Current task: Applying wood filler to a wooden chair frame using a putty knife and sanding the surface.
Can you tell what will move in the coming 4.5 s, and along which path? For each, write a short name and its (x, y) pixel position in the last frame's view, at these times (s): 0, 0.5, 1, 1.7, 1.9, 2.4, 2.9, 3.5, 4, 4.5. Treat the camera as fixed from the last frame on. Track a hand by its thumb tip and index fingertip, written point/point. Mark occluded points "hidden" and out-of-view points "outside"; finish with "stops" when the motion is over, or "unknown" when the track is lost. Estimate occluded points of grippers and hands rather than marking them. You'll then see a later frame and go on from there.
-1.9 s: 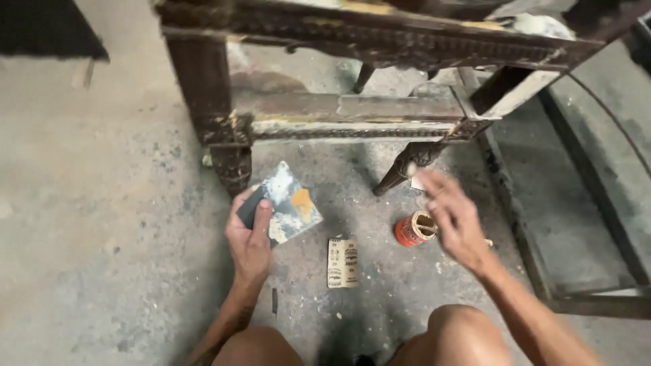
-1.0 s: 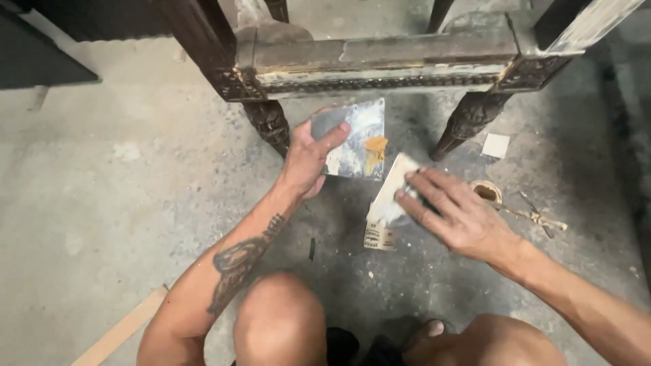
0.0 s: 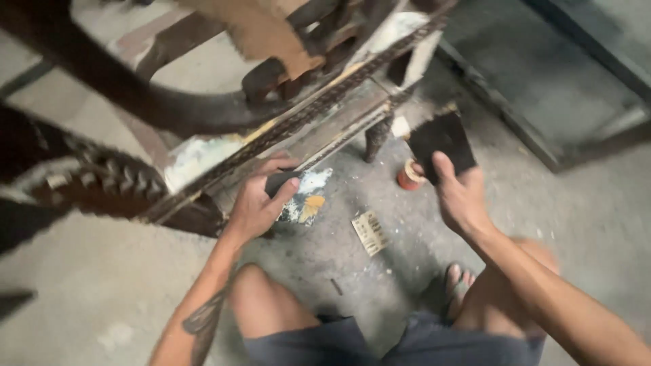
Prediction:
metal scraper with yellow filler blob: (301, 194) (282, 168) stops
black putty knife with white-crusted side: (441, 146) (374, 128) (367, 115) (389, 126) (395, 121) (390, 117) (384, 116) (391, 115) (387, 107) (350, 125)
left hand: (296, 179)/(292, 186) (272, 137)/(265, 165) (271, 150)/(259, 171) (274, 150)/(262, 179) (268, 155)/(259, 178) (265, 156)/(260, 170) (272, 156)/(258, 178) (271, 159)/(258, 179) (270, 151)/(261, 167) (253, 170)/(267, 151)
right hand: (440, 151)/(429, 155) (368, 164)/(381, 120) (368, 145)/(376, 108) (384, 137)/(388, 123) (391, 131)/(382, 127) (384, 126)/(383, 111) (379, 120)/(376, 112) (384, 123)/(380, 114) (376, 114)/(374, 115) (341, 135)/(350, 117)

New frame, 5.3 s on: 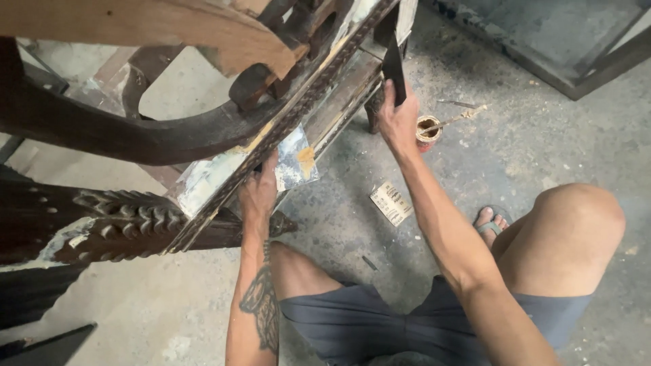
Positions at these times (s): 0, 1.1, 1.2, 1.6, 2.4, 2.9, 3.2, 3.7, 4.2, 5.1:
black putty knife with white-crusted side: (394, 71) (404, 71) (400, 73) (391, 69) (387, 76) (360, 111) (387, 101) (377, 85) (357, 112) (387, 83)
left hand: (278, 148)/(271, 176) (272, 174)/(277, 148) (272, 175)/(278, 149) (268, 169)/(275, 143) (269, 172)/(281, 147) (267, 171)/(275, 144) (265, 177)/(275, 150) (263, 177)/(273, 151) (265, 178)/(279, 153) (262, 182)/(273, 154)
right hand: (385, 81)/(380, 89) (400, 82)/(392, 92) (395, 83)/(388, 95) (381, 79)/(380, 97) (379, 85)/(374, 99) (352, 120)/(352, 113) (380, 109)/(369, 122) (370, 91)/(367, 95) (348, 120)/(345, 105) (382, 91)/(375, 99)

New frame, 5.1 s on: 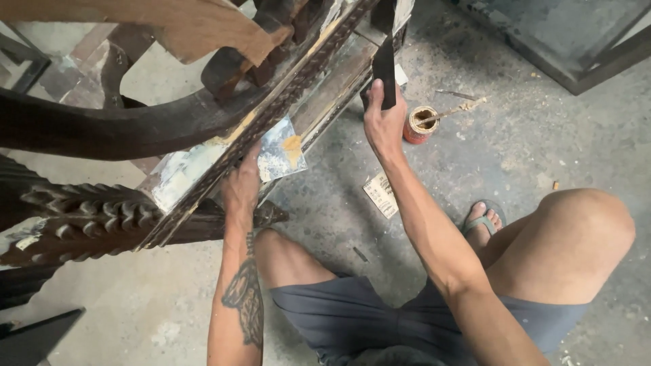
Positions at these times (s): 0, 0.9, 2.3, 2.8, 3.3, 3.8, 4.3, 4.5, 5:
black putty knife with white-crusted side: (384, 73) (351, 138) (388, 71) (386, 63) (391, 61) (382, 70) (357, 96) (367, 107) (388, 76)
left hand: (251, 173)/(263, 144) (250, 162)/(260, 138) (253, 173)/(262, 141) (253, 171)/(264, 140) (252, 168)/(264, 138) (256, 166)/(267, 138) (256, 169)/(267, 140) (251, 169)/(262, 140) (259, 156)/(268, 133)
right hand: (378, 82)/(371, 90) (344, 135)/(339, 119) (381, 80)/(379, 72) (376, 74)/(374, 76) (387, 72)/(384, 90) (375, 78)/(371, 98) (353, 106)/(350, 104) (358, 118)/(353, 132) (380, 79)/(377, 78)

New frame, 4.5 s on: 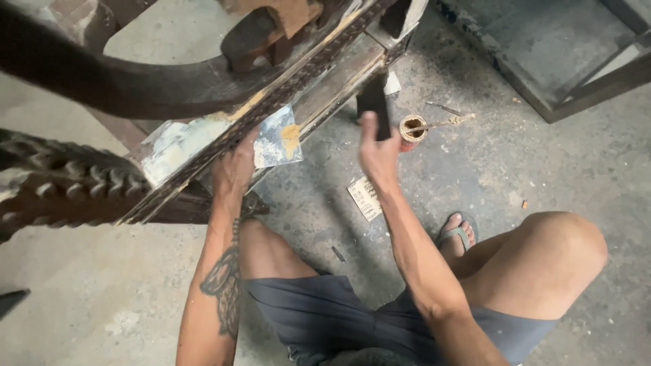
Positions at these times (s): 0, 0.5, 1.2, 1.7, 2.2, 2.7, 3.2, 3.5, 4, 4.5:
metal scraper with yellow filler blob: (274, 138) (281, 137) (289, 138) (281, 141) (284, 138) (287, 136) (291, 129) (279, 140) (326, 225) (309, 245)
black putty knife with white-crusted side: (373, 107) (398, 79) (363, 103) (420, 154) (396, 91) (391, 78) (393, 106) (394, 124) (396, 154) (366, 178)
left hand: (243, 156)/(258, 128) (253, 143)/(266, 121) (268, 136)/(274, 125) (266, 128)/(265, 118) (280, 119)/(263, 134) (273, 128)/(265, 140) (270, 122)/(274, 111) (262, 122)/(251, 158) (310, 215)/(315, 220) (283, 240)/(288, 234)
right hand: (364, 116)/(356, 130) (390, 80)/(386, 80) (348, 114)/(356, 102) (412, 158)/(418, 152) (402, 119)/(394, 78) (406, 99)/(388, 65) (365, 125)/(357, 110) (348, 155)/(319, 130) (402, 153)/(400, 168) (367, 179)/(360, 179)

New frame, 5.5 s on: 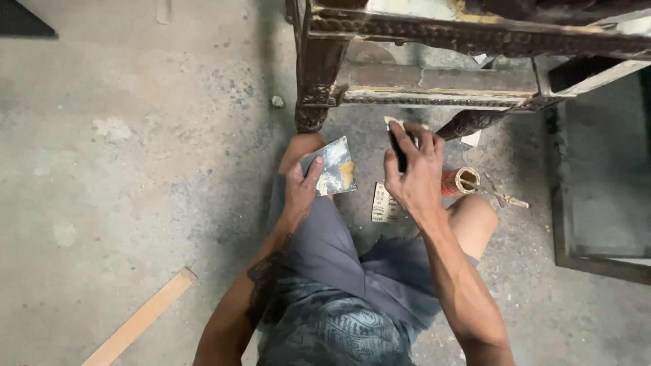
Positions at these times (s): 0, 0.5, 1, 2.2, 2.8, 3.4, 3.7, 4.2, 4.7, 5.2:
metal scraper with yellow filler blob: (330, 169) (330, 170) (332, 169) (352, 151) (326, 166) (327, 166) (331, 165) stops
black putty knife with white-crusted side: (399, 143) (394, 117) (382, 131) (375, 193) (399, 113) (408, 122) (413, 115) (422, 121) (416, 125) (432, 112)
left hand: (326, 162)/(327, 161) (325, 158)/(328, 163) (325, 159)/(329, 161) (341, 154)/(344, 142) (307, 158)/(315, 161) (311, 158)/(317, 157) (315, 157)/(321, 158) (312, 157)/(319, 159) (316, 157)/(321, 158) (319, 157)/(324, 160)
right hand: (390, 153)/(392, 127) (373, 133)/(376, 100) (368, 147)/(366, 123) (366, 208)/(362, 180) (381, 128)/(384, 99) (392, 135)/(394, 109) (393, 126)/(398, 99) (403, 133)/(408, 106) (400, 138)/(400, 117) (412, 125)/(418, 99)

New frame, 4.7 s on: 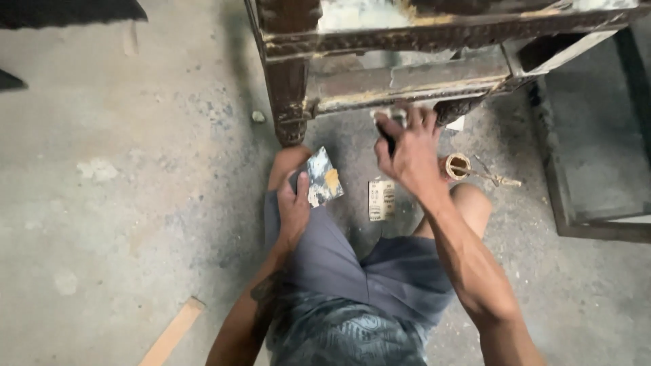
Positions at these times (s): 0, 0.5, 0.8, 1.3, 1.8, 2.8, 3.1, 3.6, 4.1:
metal scraper with yellow filler blob: (318, 178) (319, 179) (319, 177) (319, 177) (308, 175) (306, 171) (336, 167) (372, 170) (354, 147)
black putty knife with white-crusted side: (394, 127) (408, 112) (398, 128) (404, 127) (390, 114) (358, 150) (368, 186) (404, 188) (434, 172)
left hand: (301, 173)/(306, 172) (303, 172)/(309, 174) (303, 172)/(308, 172) (305, 172)/(306, 171) (295, 167)/(300, 167) (294, 162)/(294, 160) (327, 167)/(328, 160) (362, 167)/(364, 163) (349, 130)/(345, 140)
right hand: (380, 142)/(377, 121) (389, 127)/(392, 101) (384, 142)/(383, 117) (406, 143)/(403, 119) (389, 137)/(393, 98) (364, 165)/(354, 135) (375, 198)/(361, 176) (403, 205)/(386, 184) (446, 179)/(447, 150)

